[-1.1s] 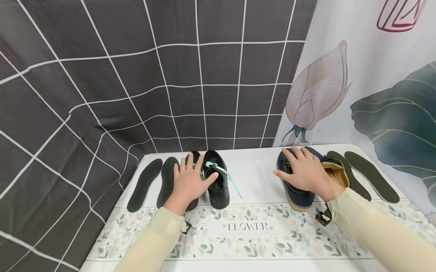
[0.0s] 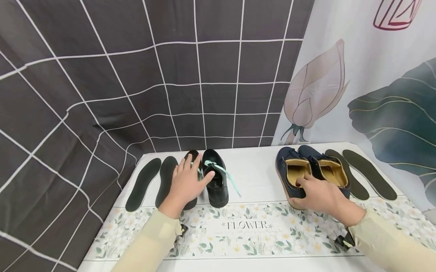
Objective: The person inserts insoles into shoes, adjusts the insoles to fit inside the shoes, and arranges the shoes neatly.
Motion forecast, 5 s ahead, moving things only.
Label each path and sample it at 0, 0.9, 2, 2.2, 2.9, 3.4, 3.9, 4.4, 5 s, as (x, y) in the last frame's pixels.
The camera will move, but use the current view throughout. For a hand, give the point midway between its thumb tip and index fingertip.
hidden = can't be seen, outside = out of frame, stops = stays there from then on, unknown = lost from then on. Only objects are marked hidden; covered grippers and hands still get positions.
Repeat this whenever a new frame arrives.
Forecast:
navy boat shoe: (293, 176) (290, 170) (272, 171) (267, 176) (263, 194) (260, 197) stops
left hand: (209, 163) (214, 164) (252, 166) (254, 171) (254, 188) (254, 195) (249, 191) stops
right hand: (298, 193) (298, 192) (282, 204) (277, 210) (269, 226) (266, 231) (263, 230) (262, 227) (299, 193)

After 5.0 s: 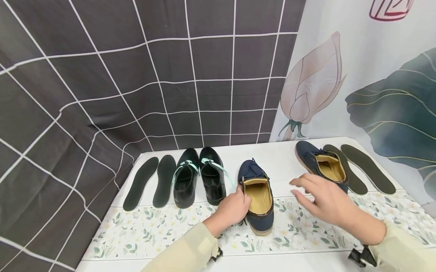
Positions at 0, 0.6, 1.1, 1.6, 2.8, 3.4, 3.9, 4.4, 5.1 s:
dark olive insole: (349, 171) (349, 171) (349, 171) (349, 171) hidden (346, 168) (350, 174) (359, 176) (347, 172)
right hand: (294, 189) (346, 157) (353, 156) (350, 167) unknown

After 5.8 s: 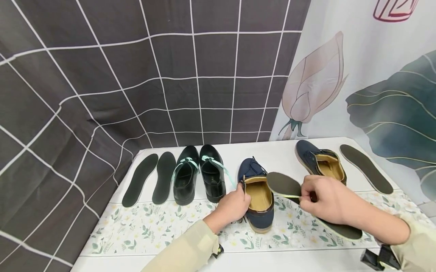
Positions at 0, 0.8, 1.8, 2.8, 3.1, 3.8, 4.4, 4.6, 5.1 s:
dark olive insole: (310, 203) (279, 207) (260, 200) (258, 196) (256, 195) stops
right hand: (311, 204) (283, 207) (264, 204) (272, 218) (268, 212) (260, 206) (261, 212) (257, 212) (258, 220)

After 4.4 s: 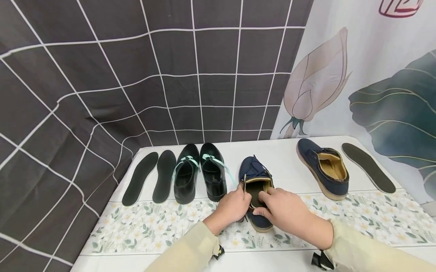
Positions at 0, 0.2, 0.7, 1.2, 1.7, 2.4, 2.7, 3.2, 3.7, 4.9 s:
navy boat shoe: (257, 192) (256, 191) (257, 192) (257, 192) (257, 191) (257, 190) (262, 187) (281, 171) (291, 167) (297, 169)
dark olive insole: (257, 195) (256, 194) (256, 195) (256, 195) (257, 195) (257, 197) (263, 194) (282, 175) (292, 170) (297, 171)
left hand: (248, 186) (248, 187) (248, 187) (248, 187) (247, 187) (248, 185) (248, 182) (263, 170) (269, 173) (264, 186)
right hand: (263, 211) (259, 212) (260, 220) (262, 222) (263, 224) (263, 227) (270, 221) (288, 199) (301, 191) (315, 179)

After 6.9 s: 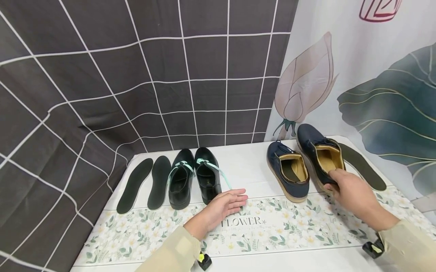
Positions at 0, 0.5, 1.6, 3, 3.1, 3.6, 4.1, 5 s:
navy boat shoe: (321, 157) (316, 148) (263, 175) (246, 193) stops
right hand: (333, 188) (327, 187) (280, 216) (251, 223) (250, 223) (255, 188) (254, 179) (251, 176)

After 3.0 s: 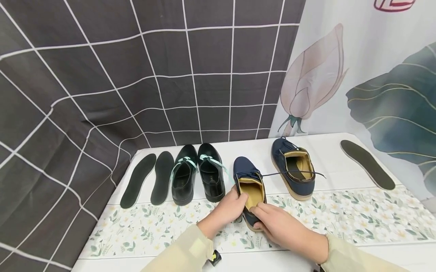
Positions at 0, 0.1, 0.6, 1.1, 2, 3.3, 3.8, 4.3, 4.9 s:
right hand: (254, 222) (253, 221) (258, 186) (258, 177) (255, 174) (372, 163) (370, 165) (370, 170) (359, 166)

